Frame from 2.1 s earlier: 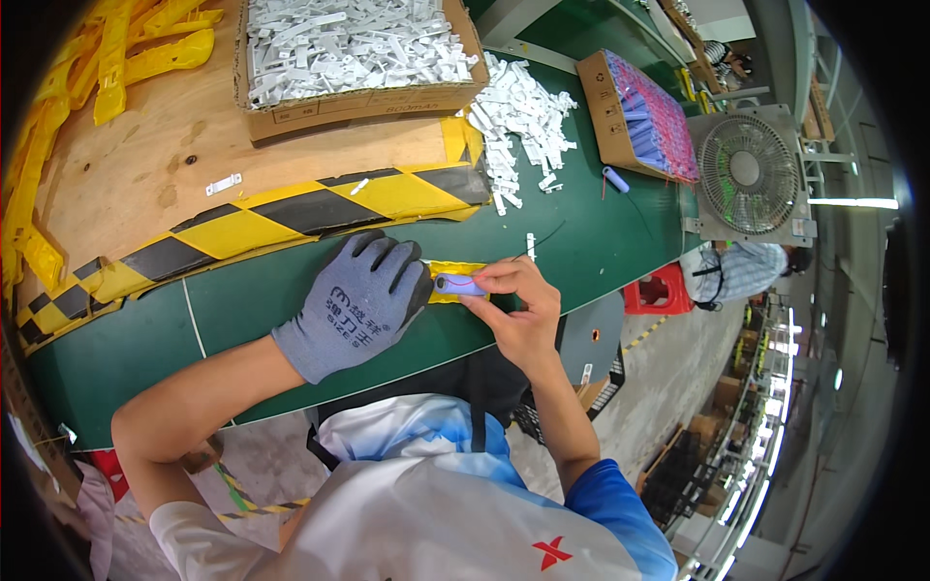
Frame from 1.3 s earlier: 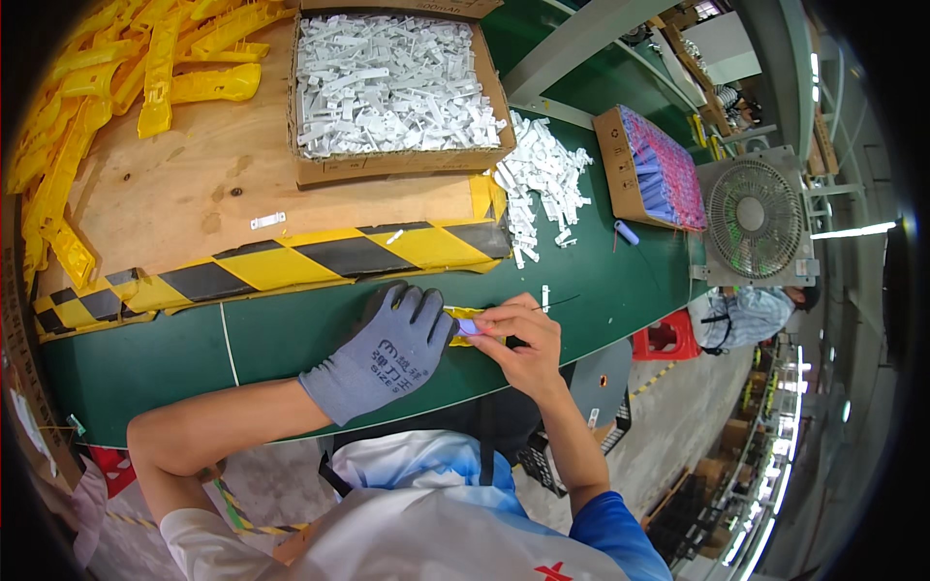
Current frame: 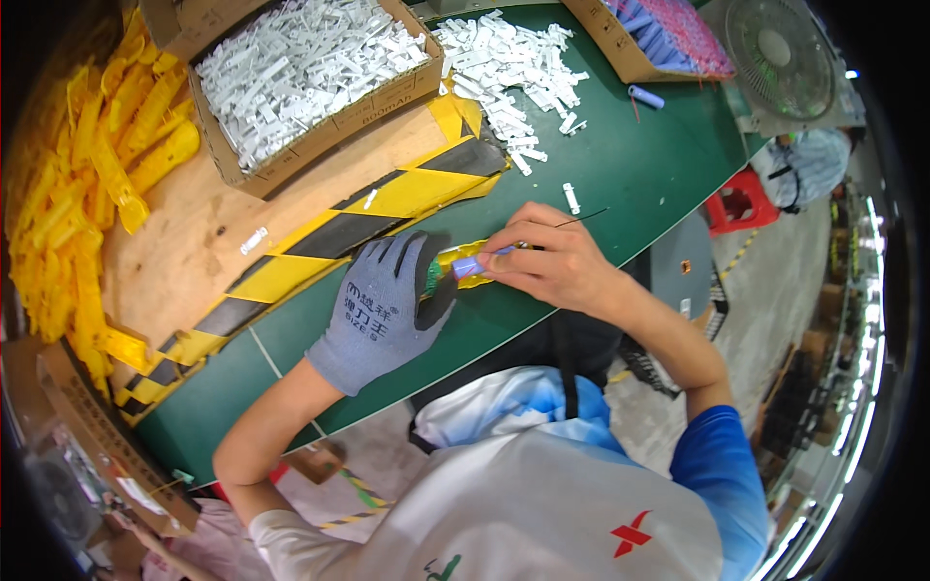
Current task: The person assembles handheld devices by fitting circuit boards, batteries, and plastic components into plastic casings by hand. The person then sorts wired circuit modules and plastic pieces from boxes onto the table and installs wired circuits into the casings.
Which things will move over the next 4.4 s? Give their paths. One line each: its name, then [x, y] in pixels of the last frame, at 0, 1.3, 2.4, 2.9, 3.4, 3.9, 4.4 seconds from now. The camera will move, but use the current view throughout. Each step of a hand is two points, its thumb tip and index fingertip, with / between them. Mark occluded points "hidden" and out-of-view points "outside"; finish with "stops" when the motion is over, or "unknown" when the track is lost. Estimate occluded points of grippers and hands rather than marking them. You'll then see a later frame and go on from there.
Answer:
purple cylindrical battery: [471, 266] [654, 29] hidden hidden hidden hidden hidden
yellow plastic casing with circuit board: [458, 267] [642, 4] outside stops
shallow cardboard box with a few wired parts: [196, 22] [196, 22] outside [240, 82] [442, 62] [710, 266] [682, 265]
left hand: [442, 292]/[440, 232] [436, 283]/[436, 225] [99, 114]/[106, 108] [256, 388]/[234, 373] [422, 328]/[409, 267] [589, 373]/[602, 341] [523, 394]/[533, 353]
right hand: [494, 272]/[499, 266] [636, 44]/[650, 20] outside [527, 238]/[504, 88] [649, 346]/[658, 245] [692, 334]/[696, 322] [682, 330]/[683, 328]

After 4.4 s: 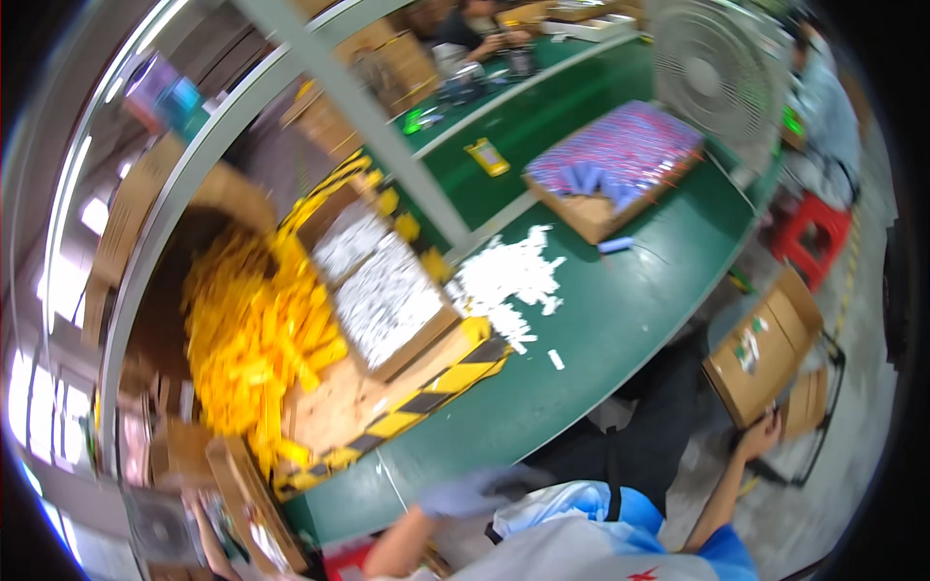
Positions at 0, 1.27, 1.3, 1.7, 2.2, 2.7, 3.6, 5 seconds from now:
handful of white plastic pieces: hidden [353, 234] [353, 234] [350, 227] [323, 209] [449, 216] hidden hidden
left hand: [521, 490]/[539, 467] [376, 241]/[356, 226] [378, 239]/[350, 219] [391, 229]/[362, 203] [344, 211]/[321, 208] [449, 222]/[440, 210] [341, 281]/[324, 269] [359, 267]/[352, 265]
right hand: [777, 414]/[781, 411] [569, 377]/[564, 371] [569, 378]/[563, 372] [570, 383]/[565, 377] [566, 380]/[563, 375] [561, 378]/[558, 372] [627, 425]/[631, 414] [578, 443]/[579, 434]

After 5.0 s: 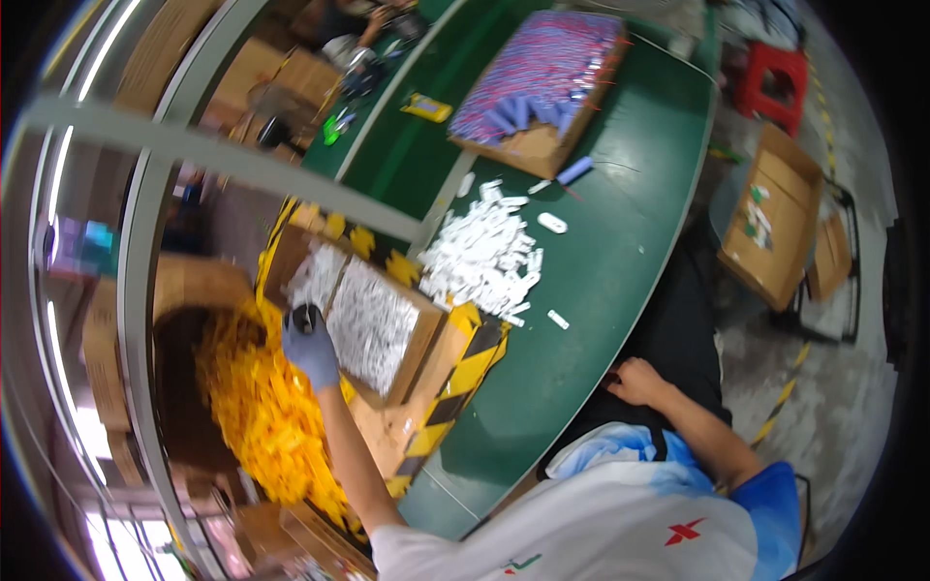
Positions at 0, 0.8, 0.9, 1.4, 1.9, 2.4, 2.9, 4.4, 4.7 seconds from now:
left hand: [321, 307]/[314, 308] [713, 309]/[704, 297] [693, 327]/[685, 315] [609, 360]/[597, 354] [658, 404]/[647, 399] [691, 409]/[681, 405] [735, 406]/[725, 403] [625, 385]/[622, 379] [663, 335]/[657, 335]
right hand: [612, 385]/[610, 375] [863, 433]/[876, 380] [858, 411]/[875, 344] [810, 307]/[807, 277] [825, 334]/[825, 306] [826, 325]/[832, 304] [822, 309]/[831, 289] [697, 310]/[690, 296] [667, 334]/[656, 321]

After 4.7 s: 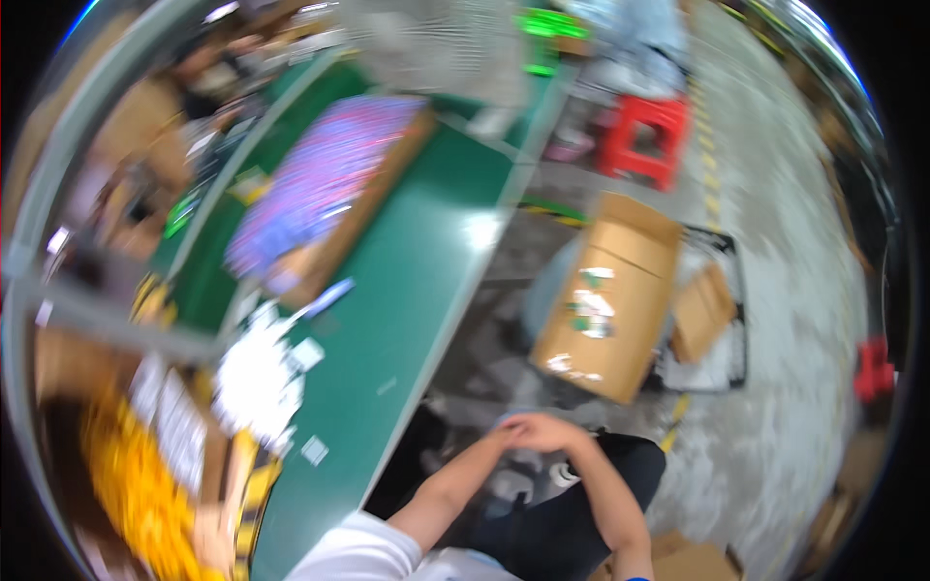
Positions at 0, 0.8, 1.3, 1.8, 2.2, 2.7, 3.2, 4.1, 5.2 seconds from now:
left hand: [544, 437]/[537, 436] [296, 394]/[292, 377] [327, 419]/[321, 400] outside outside [222, 580]/[216, 580] outside outside outside

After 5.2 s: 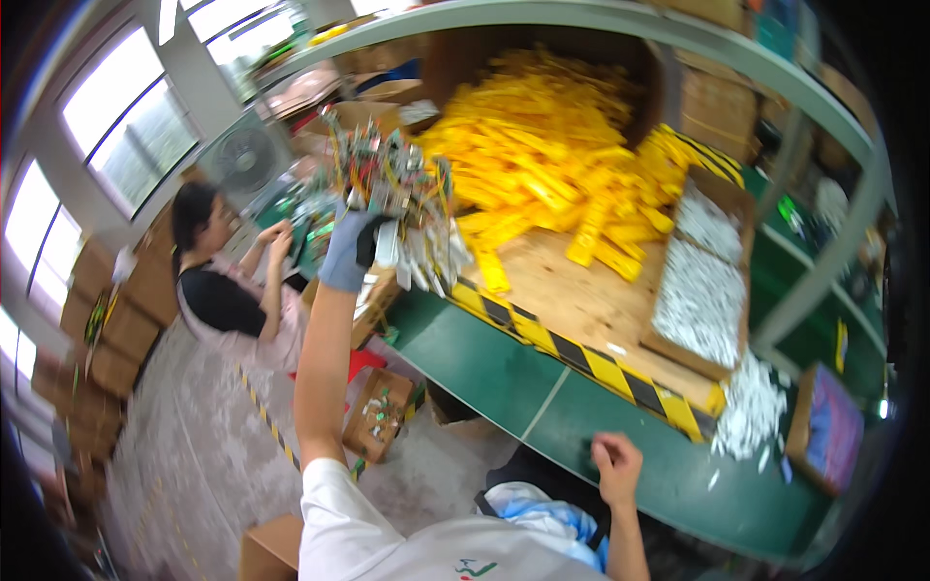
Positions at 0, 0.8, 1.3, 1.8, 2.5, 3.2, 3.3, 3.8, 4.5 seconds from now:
bundle of wired circuit modules: [400, 203] [598, 361] [602, 394] [588, 389] stops
wired circuit module with white strip: hidden hidden hidden [360, 277] [389, 271] [621, 347] [593, 351] [580, 307] [580, 307]
left hand: [388, 212]/[381, 182] [612, 373]/[637, 343] [597, 414]/[630, 372] [368, 283]/[357, 268] [373, 265]/[367, 259] [578, 326]/[584, 303] [549, 331]/[564, 303] [357, 300]/[338, 302] [355, 288]/[345, 285]
right hand: [597, 447]/[599, 436] [567, 367]/[557, 343] [519, 425]/[488, 420] [548, 470]/[535, 467] [529, 475]/[524, 463] [504, 477]/[506, 457] [500, 474]/[499, 453] [624, 463]/[383, 448] [382, 356]/[392, 331]

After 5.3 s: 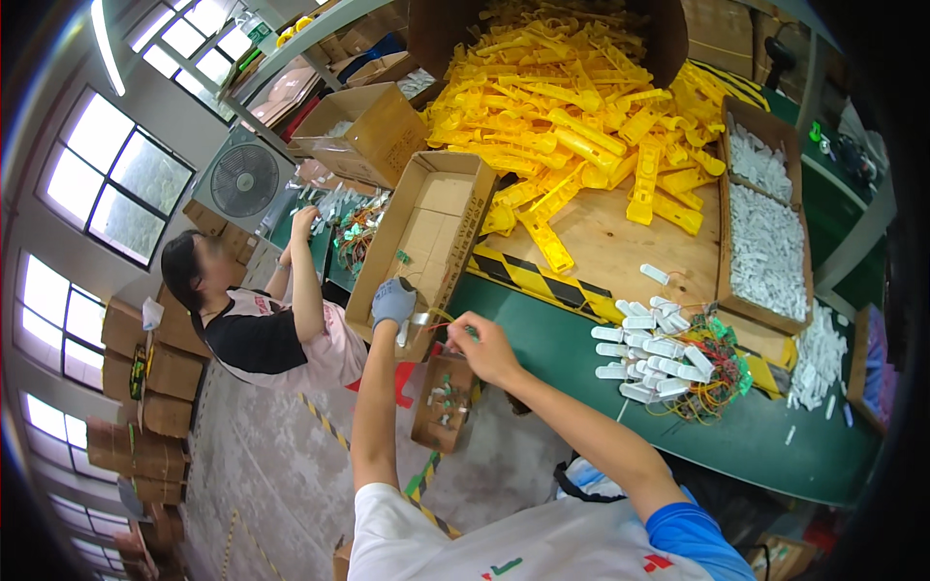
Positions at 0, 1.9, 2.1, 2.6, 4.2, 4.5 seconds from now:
wired circuit module with white strip: [403, 331] [706, 297] stops
wired circuit module with small white piece: [439, 317] [768, 478] [761, 484] [730, 494] [700, 479] [690, 463]
empty yellow plastic casing: hidden hidden hidden hidden [554, 249] [616, 306]
left hand: [415, 286]/[404, 286] [715, 404]/[737, 356] [726, 474]/[733, 448] [707, 502]/[715, 482] [548, 277]/[551, 266] [632, 346]/[629, 314]
right hand: [454, 325]/[455, 334] [760, 473]/[759, 467] [771, 487]/[770, 478] [758, 478]/[756, 469] [700, 486]/[689, 481] [689, 472]/[680, 467]

